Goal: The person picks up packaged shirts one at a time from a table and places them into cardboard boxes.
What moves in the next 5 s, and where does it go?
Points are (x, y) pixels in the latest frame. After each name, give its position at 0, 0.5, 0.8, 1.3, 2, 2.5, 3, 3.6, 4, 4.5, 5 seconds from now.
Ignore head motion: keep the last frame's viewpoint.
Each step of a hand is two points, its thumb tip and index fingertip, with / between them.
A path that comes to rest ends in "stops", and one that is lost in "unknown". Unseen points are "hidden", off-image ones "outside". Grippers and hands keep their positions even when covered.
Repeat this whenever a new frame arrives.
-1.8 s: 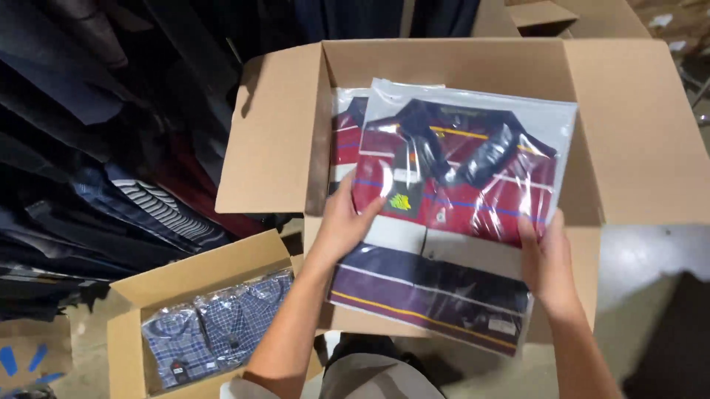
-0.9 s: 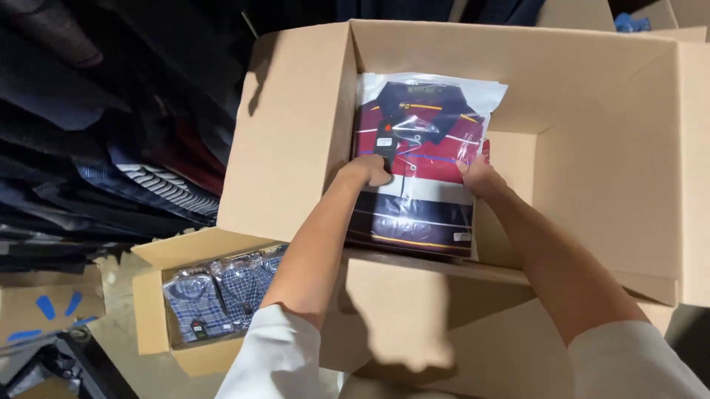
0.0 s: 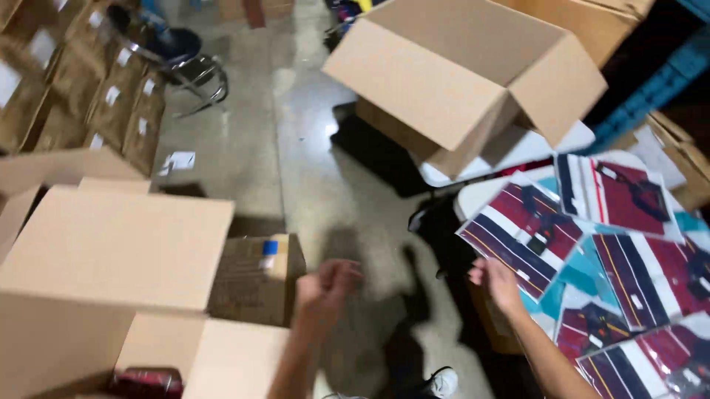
bagged teal polo shirt: (577, 272) (577, 272) (577, 272) (577, 272) (631, 275) outside (666, 351) (500, 168) (427, 119) (409, 79) (444, 36)
left hand: (345, 272)/(354, 272) (534, 325)/(530, 330) (540, 328)/(529, 331) (488, 291)/(472, 286) (539, 247)/(522, 247) outside/(701, 345) (629, 294)/(613, 294) (450, 150)/(446, 150) (378, 104)/(368, 101) (373, 67)/(371, 71) (404, 14)/(399, 11)
right hand: (484, 263)/(471, 273) outside (556, 388)/(549, 384) (533, 327)/(525, 347) (637, 298)/(633, 304) outside outside (550, 184)/(553, 183) (464, 136)/(472, 131) (433, 112)/(438, 123) (458, 76)/(472, 77)

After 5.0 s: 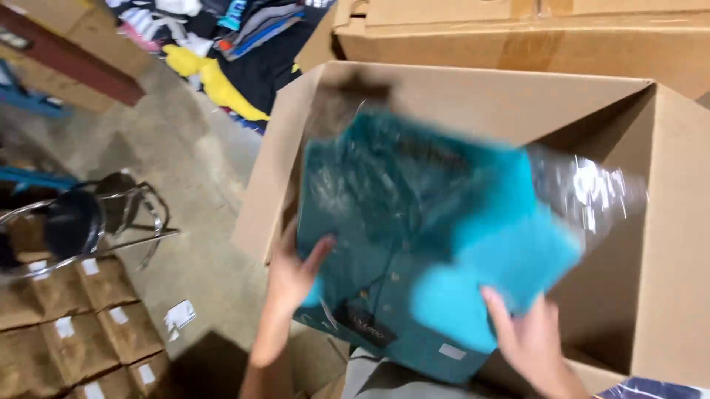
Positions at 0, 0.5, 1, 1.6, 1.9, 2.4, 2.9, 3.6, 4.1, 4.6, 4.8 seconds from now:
bagged teal polo shirt: (427, 244) (405, 189) (405, 203) (411, 208) (411, 208) (411, 208) (411, 208) (411, 208) hidden hidden hidden
bagged maroon, white and navy striped polo: (649, 391) (649, 391) (649, 391) (649, 391) (649, 391) (649, 391) (608, 319) (665, 364) outside outside outside
left hand: (334, 236)/(317, 208) (366, 186)/(366, 178) (393, 200)/(383, 196) outside outside (616, 383)/(611, 358) (552, 303)/(533, 276) (603, 314)/(570, 301) outside outside outside
right hand: (488, 297)/(508, 267) (443, 203)/(455, 200) (437, 211)/(468, 216) (671, 388)/(658, 368) outside outside outside (703, 387)/(695, 398) outside outside outside

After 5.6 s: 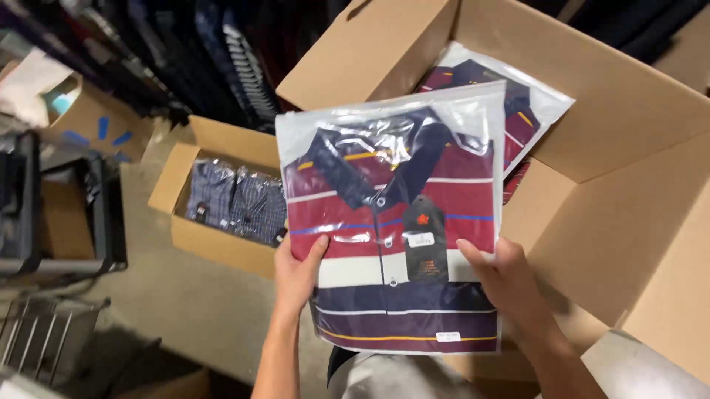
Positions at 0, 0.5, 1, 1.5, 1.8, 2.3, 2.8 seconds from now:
bagged maroon, white and navy striped polo: (397, 222) (493, 114) (477, 133) (473, 138) (482, 124) (435, 122) hidden
left hand: (332, 235)/(323, 237) (461, 83)/(440, 68) (434, 131)/(446, 91) (439, 149)/(445, 116) (463, 124)/(468, 103) (279, 236)/(275, 223) outside/(236, 393)
right hand: (462, 242)/(471, 255) (529, 145)/(538, 144) (494, 156)/(498, 171) (491, 159)/(495, 173) (499, 170)/(506, 187) (368, 215)/(361, 220) (307, 315)/(315, 314)

